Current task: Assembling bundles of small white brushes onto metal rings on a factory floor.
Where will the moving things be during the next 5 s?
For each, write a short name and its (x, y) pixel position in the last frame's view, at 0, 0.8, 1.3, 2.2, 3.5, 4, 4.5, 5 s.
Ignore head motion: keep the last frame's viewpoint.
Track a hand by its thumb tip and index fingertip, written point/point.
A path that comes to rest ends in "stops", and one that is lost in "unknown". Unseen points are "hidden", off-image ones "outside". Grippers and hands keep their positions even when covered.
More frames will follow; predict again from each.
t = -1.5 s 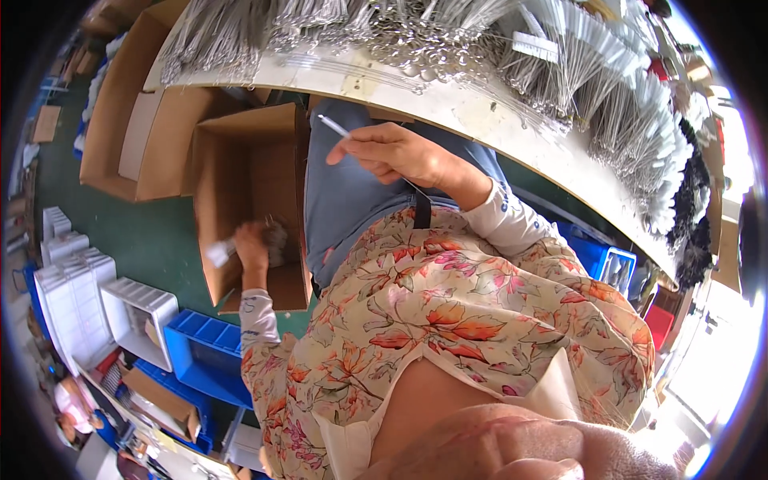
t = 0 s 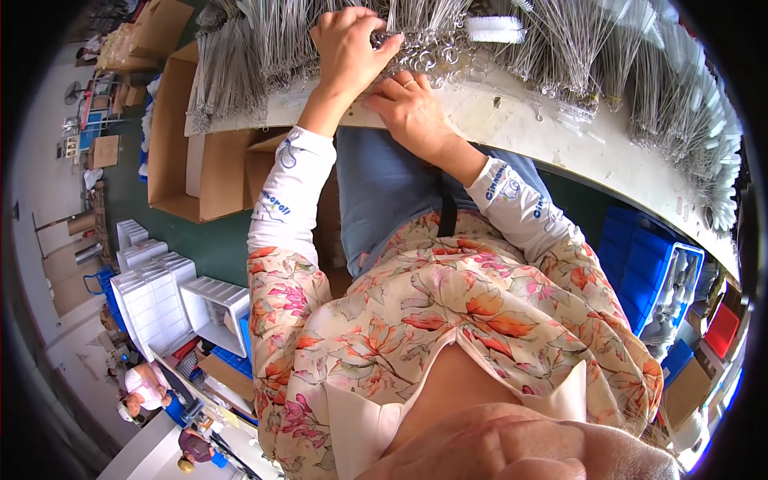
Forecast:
bundle of white brushes on a ring: hidden hidden (257, 154) (260, 202) (247, 274) (299, 231) (291, 233) (286, 254)
long white bristle brush: hidden hidden (317, 104) (318, 148) (337, 141) (376, 229) (343, 133) (303, 148)
right hand: (383, 109)/(374, 105) (373, 4)/outside (254, 157)/(226, 155) (293, 224)/(285, 216) (287, 187)/(289, 187) (291, 229)/(286, 228) (245, 199)/(244, 194) (228, 217)/(227, 217)

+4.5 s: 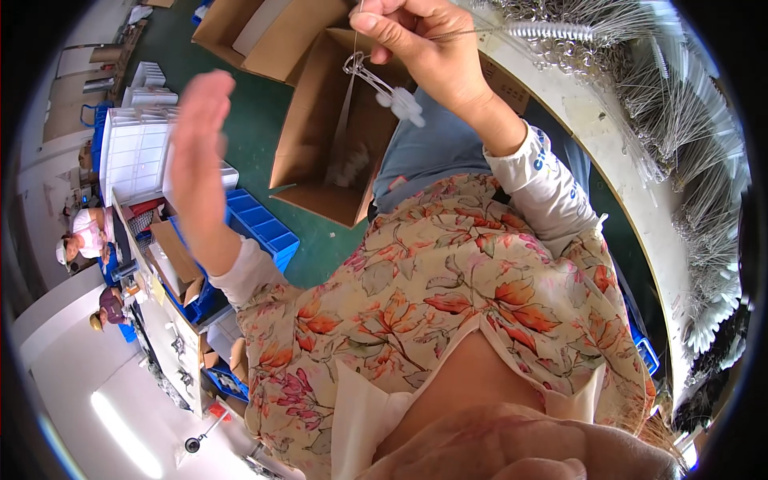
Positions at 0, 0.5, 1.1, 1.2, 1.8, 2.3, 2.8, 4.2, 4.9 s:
bundle of white brushes on a ring: (382, 89) (355, 112) (299, 91) (306, 109) (276, 120) (306, 71) (330, 92) (415, 106) (420, 87)
long white bristle brush: (510, 31) (468, 15) hidden hidden hidden hidden hidden hidden hidden
left hand: (214, 128)/(213, 79) (341, 75)/(333, 65) (205, 142)/(221, 141) (201, 144)/(222, 140) (253, 94)/(257, 93) (269, 79)/(273, 82) (281, 66)/(279, 63) (361, 48)/(371, 41) (369, 39)/(373, 33)
right hand: (360, 25)/(358, 22) (330, 28)/(325, 31) (407, 104)/(381, 129) (436, 132)/(422, 133) (586, 87)/(587, 85) (664, 79)/(667, 75) (696, 105)/(685, 95) (420, 58)/(395, 51) (414, 67)/(412, 39)

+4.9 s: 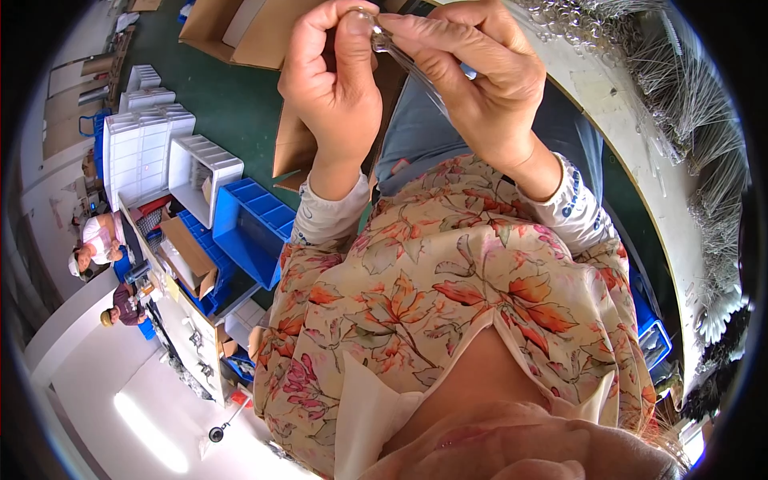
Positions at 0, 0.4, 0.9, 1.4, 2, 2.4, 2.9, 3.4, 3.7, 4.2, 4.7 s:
bundle of white brushes on a ring: (410, 67) (409, 72) (408, 75) (403, 64) (404, 82) (403, 82) (402, 80) (404, 78) (402, 77) (422, 69) (414, 64)
thin brush with wire loop: hidden hidden (456, 50) (444, 73) (427, 90) (426, 89) (417, 31) (498, 80) (496, 88) hidden hidden
left hand: (350, 17)/(355, 11) (367, 24)/(374, 15) (367, 24)/(369, 12) (383, 49)/(379, 18) (386, 77)/(384, 35) (383, 77)/(383, 33) (365, 59)/(360, 24) (371, 52)/(364, 18) (366, 51)/(353, 20) (395, 44)/(387, 19) (377, 36)/(382, 34)
right hand: (401, 45)/(394, 15) (421, 67)/(415, 44) (406, 60)/(405, 32) (422, 57)/(410, 42) (407, 69)/(390, 58) (402, 70)/(391, 60) (407, 58)/(396, 7) (420, 65)/(394, 30) (425, 77)/(408, 48) (423, 63)/(421, 50) (409, 52)/(417, 43)

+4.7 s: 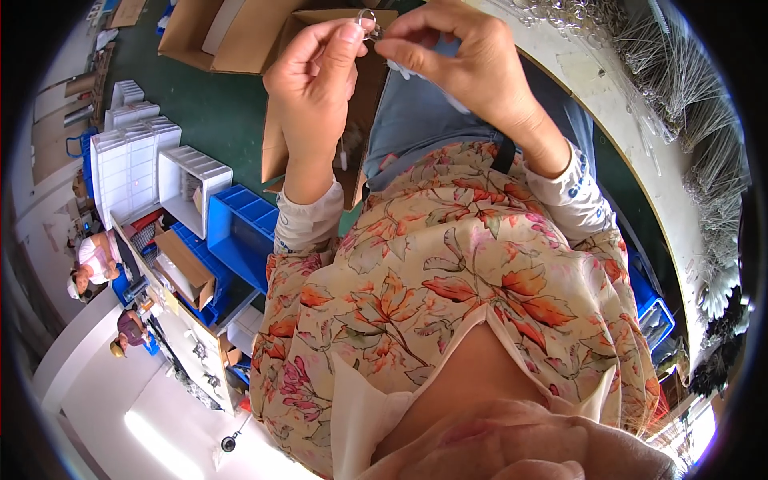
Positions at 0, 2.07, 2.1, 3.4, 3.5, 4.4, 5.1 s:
bundle of white brushes on a ring: (398, 55) (620, 151) (619, 152) (366, 50) (329, 73) hidden hidden
left hand: (359, 29)/(364, 27) (560, 95)/(567, 107) (559, 93)/(567, 103) (398, 65)/(413, 51) (363, 70)/(373, 56) outside outside
right hand: (393, 43)/(400, 34) (579, 102)/(589, 95) (581, 103)/(590, 95) (497, 29)/(487, 57) (521, 5)/outside outside outside

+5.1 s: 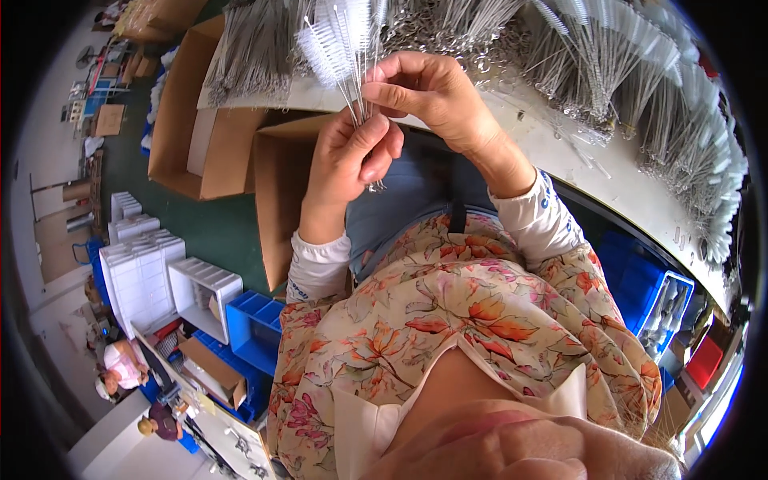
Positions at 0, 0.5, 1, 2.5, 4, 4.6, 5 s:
bundle of white brushes on a ring: (348, 82) (323, 122) (320, 131) (254, 201) (320, 184) (327, 203) (357, 224)
thin brush with wire loop: hidden hidden hidden hidden (332, 152) (342, 191) (343, 175)
left hand: (375, 118)/(398, 114) (343, 145)/(363, 130) (363, 148)/(365, 135) (205, 229)/(210, 234) (283, 182)/(289, 175) (302, 193)/(306, 192) (319, 199)/(314, 194)
right hand: (373, 88)/(366, 85) (365, 117)/(360, 114) (357, 120)/(354, 116) (551, 80)/(546, 74) (310, 198)/(307, 185) (332, 198)/(323, 195) (334, 212)/(324, 207)

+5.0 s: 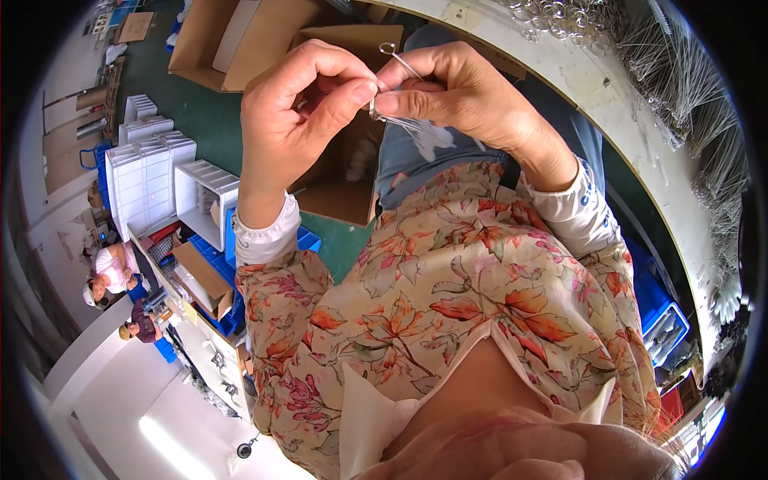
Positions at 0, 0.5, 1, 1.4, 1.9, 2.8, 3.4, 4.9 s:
bundle of white brushes on a ring: (410, 126) (403, 81) (411, 84) (400, 83) (395, 65) (415, 81) (413, 77) (482, 90)
thin brush with wire loop: (406, 65) (440, 40) (446, 42) (446, 38) (407, 28) hidden hidden hidden
left hand: (370, 82)/(364, 77) (375, 59)/(375, 50) (381, 51)/(380, 34) (370, 45)/(370, 35) (359, 42)/(366, 34) (356, 46)/(373, 33) (386, 42)/(393, 31) (357, 63)/(381, 65)
right hand: (384, 105)/(370, 99) (396, 86)/(394, 74) (395, 81)/(394, 69) (391, 88)/(396, 57) (404, 62)/(389, 43) (422, 70)/(410, 54) (435, 72)/(426, 59) (397, 78)/(402, 63)

